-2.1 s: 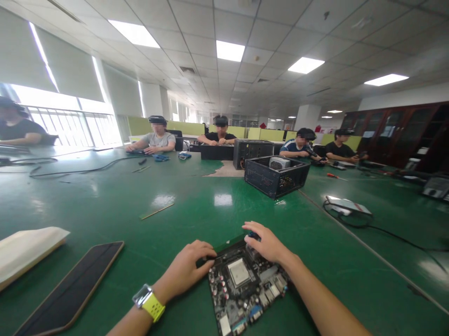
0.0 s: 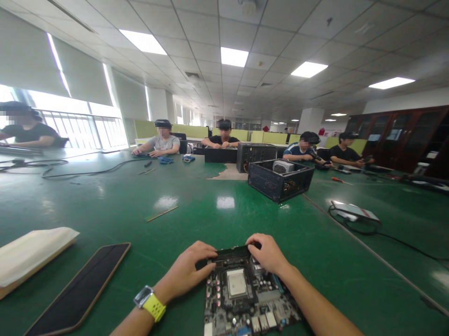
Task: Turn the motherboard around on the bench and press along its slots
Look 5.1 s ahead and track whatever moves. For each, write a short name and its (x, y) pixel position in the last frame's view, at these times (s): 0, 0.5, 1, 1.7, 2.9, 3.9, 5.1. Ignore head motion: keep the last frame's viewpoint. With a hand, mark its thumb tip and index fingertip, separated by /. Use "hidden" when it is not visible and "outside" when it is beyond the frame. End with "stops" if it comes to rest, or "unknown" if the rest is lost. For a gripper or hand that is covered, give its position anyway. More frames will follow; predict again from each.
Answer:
black motherboard: (245, 294) (245, 295) (245, 294) (244, 294) (303, 218) (246, 295) (249, 293)
left hand: (215, 265)/(220, 258) (215, 264)/(220, 258) (215, 263)/(221, 259) (212, 255)/(216, 253) (209, 252)/(212, 253) (217, 267)/(220, 256) unknown
right hand: (251, 247)/(246, 248) (251, 247)/(246, 248) (251, 247)/(247, 249) (238, 261)/(237, 261) (287, 231)/(288, 232) (249, 252)/(245, 247) (248, 250)/(246, 250)

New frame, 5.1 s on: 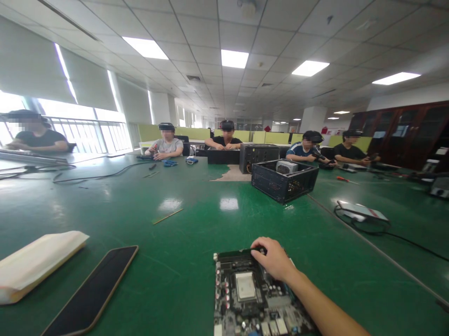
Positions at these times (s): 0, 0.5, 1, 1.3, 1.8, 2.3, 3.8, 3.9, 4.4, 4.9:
black motherboard: (255, 296) (254, 293) (245, 288) (255, 298) (252, 298) (253, 297) (308, 224) (307, 223) (272, 275) (256, 296)
green RAM stick: (236, 253) (236, 253) (235, 253) (236, 255) (237, 254) (236, 254) (289, 212) (289, 212) (289, 212) (242, 252)
right hand: (254, 252)/(251, 252) (254, 252)/(251, 252) (256, 253)/(251, 252) (256, 252)/(251, 252) (255, 252)/(250, 252) (254, 252)/(250, 252) (294, 236)/(292, 240) (299, 234)/(298, 238) (249, 317)/(237, 300) (260, 251)/(257, 249)

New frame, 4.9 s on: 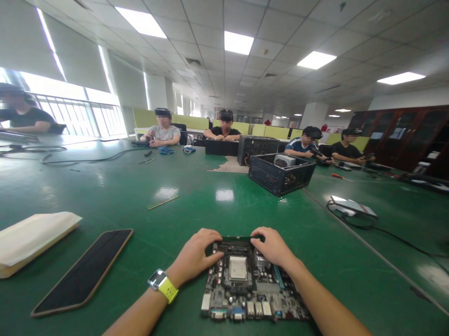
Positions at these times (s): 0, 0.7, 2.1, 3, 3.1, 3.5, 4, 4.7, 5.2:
black motherboard: (248, 279) (248, 280) (330, 232) (268, 253) (249, 258) (244, 263) (244, 263) (250, 259) (286, 219)
green RAM stick: (236, 240) (234, 240) (308, 212) (308, 212) (308, 212) (236, 230) stops
left hand: (221, 254)/(224, 243) (219, 251)/(220, 242) (206, 234)/(207, 236) (211, 237)/(212, 237) (213, 240)/(215, 237) (221, 251)/(226, 236) (220, 252)/(222, 237) (218, 248)/(219, 239) (207, 238)/(207, 235)
right hand: (254, 239)/(251, 237) (252, 238)/(249, 237) (297, 224)/(295, 221) (234, 262)/(229, 257) (225, 283)/(215, 267) (252, 228)/(248, 224) (250, 229)/(246, 227) (199, 307)/(208, 293) (265, 229)/(263, 231)

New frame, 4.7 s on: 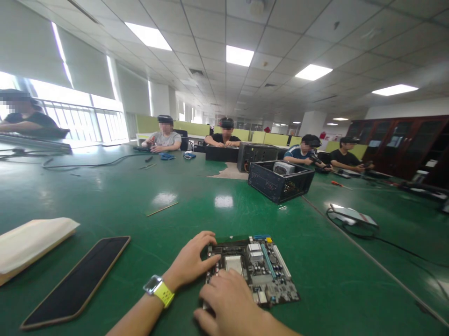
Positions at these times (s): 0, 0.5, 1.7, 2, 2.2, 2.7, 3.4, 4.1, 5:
black motherboard: (249, 270) (285, 228) (243, 297) (242, 297) (243, 297) (242, 298) (243, 301) (250, 296) (302, 228)
green RAM stick: (232, 240) (232, 240) (230, 252) (229, 253) (229, 253) (228, 253) (227, 255) (233, 254) (233, 254)
left hand: (217, 257)/(217, 247) (205, 246)/(206, 244) (213, 261)/(212, 260) (214, 259)/(213, 264) (214, 260)/(213, 264) (208, 259)/(210, 259) (209, 260)/(214, 255) (209, 255)/(211, 253) (207, 251)/(208, 252)
right hand: (195, 321)/(205, 305) (264, 238)/(262, 240) (248, 247)/(245, 241) (247, 250)/(244, 250) (247, 249)/(244, 252) (246, 250)/(244, 253) (244, 252)/(242, 249) outside/(206, 329) (284, 237)/(286, 242)

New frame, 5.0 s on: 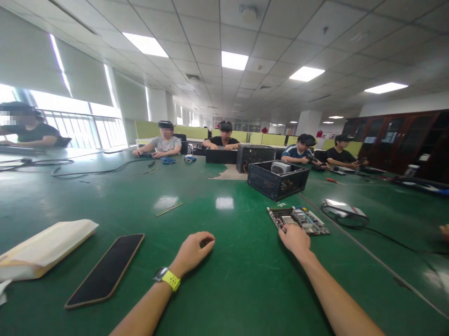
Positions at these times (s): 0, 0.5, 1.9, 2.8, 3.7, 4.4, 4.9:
black motherboard: (297, 220) (251, 276) (254, 275) (295, 219) (246, 281) stops
green RAM stick: (281, 210) (281, 210) (281, 210) (281, 210) (233, 246) (232, 241) (229, 239)
left hand: (214, 243)/(215, 244) (219, 247)/(221, 231) (220, 246)/(222, 247) (218, 243)/(219, 245) (218, 249)/(221, 246) (218, 246)/(220, 249) (219, 242)/(215, 246)
right hand: (281, 229)/(284, 234) (224, 268)/(225, 273) (218, 294)/(233, 283) (282, 230)/(282, 231) (248, 241)/(245, 244) (245, 239)/(244, 239) (241, 238)/(245, 240)

